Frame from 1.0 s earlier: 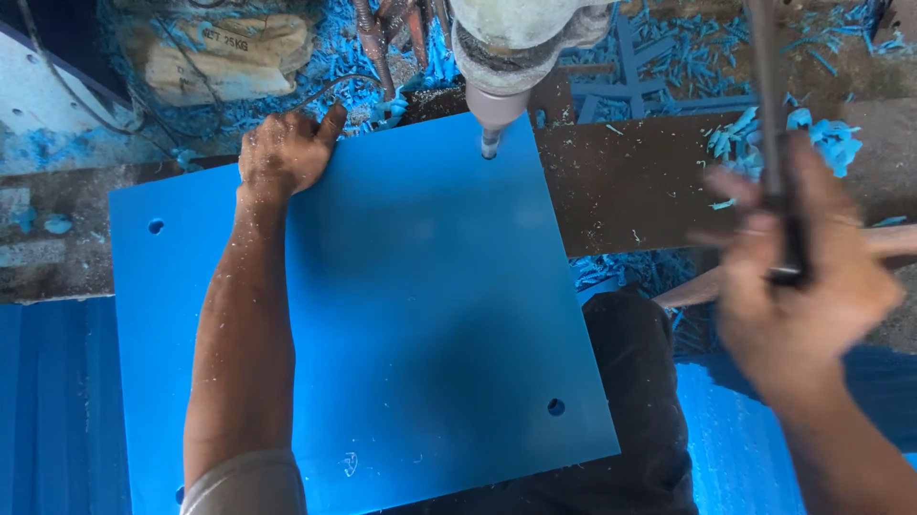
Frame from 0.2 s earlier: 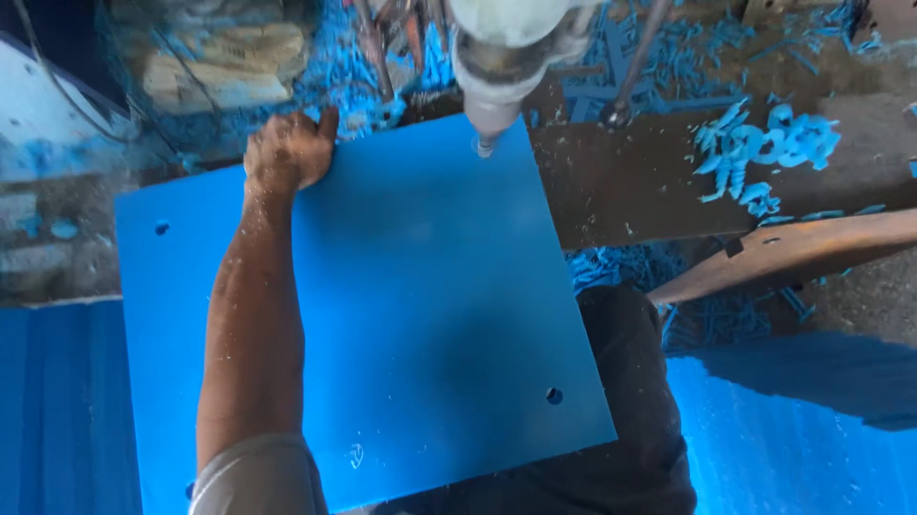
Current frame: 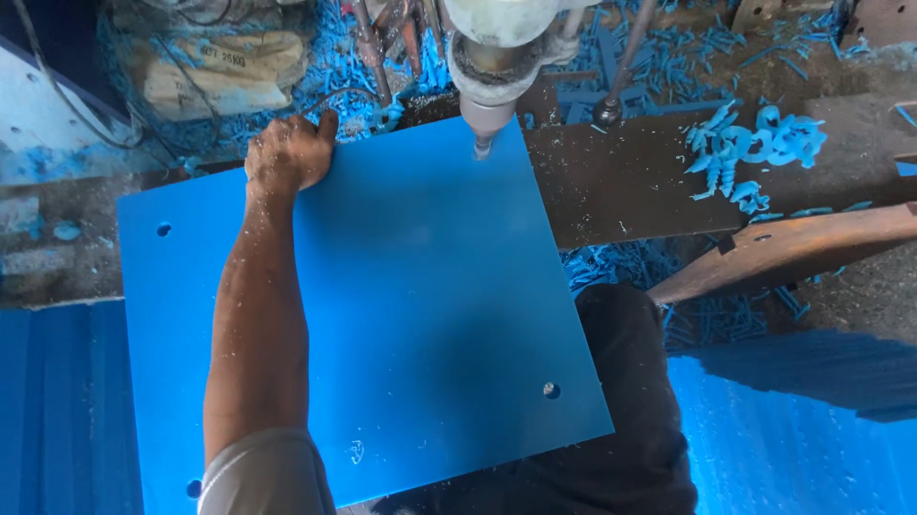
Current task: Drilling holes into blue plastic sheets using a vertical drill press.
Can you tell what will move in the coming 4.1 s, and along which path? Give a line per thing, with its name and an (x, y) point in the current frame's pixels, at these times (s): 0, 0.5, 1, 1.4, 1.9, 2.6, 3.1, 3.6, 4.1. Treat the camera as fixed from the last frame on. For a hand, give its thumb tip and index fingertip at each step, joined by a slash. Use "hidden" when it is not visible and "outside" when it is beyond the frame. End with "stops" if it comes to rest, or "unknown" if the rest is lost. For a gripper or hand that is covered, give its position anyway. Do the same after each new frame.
metal drill press feed lever: (628, 60) (665, 46) (719, 27) (725, 27) (719, 23) (721, 23) (722, 23) (731, 9) (730, 21)
left hand: (331, 114)/(307, 135) (323, 119)/(300, 139) (323, 105)/(300, 131) (326, 106)/(308, 126) (322, 112)/(311, 123) (325, 110)/(301, 129) (324, 108)/(303, 133) (332, 108)/(322, 152) (326, 106)/(315, 144)

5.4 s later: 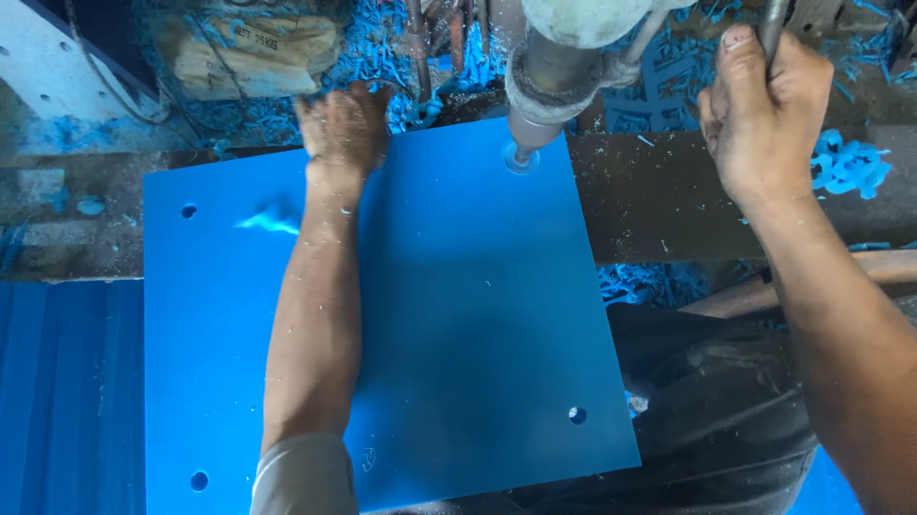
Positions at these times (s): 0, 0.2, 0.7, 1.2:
left hand: (382, 95)/(354, 99) (391, 121)/(389, 102) (390, 121)/(383, 128) (389, 125)/(382, 132)
right hand: (738, 34)/(733, 100) (736, 30)/(735, 97) (736, 32)/(728, 92) (732, 29)/(721, 83)

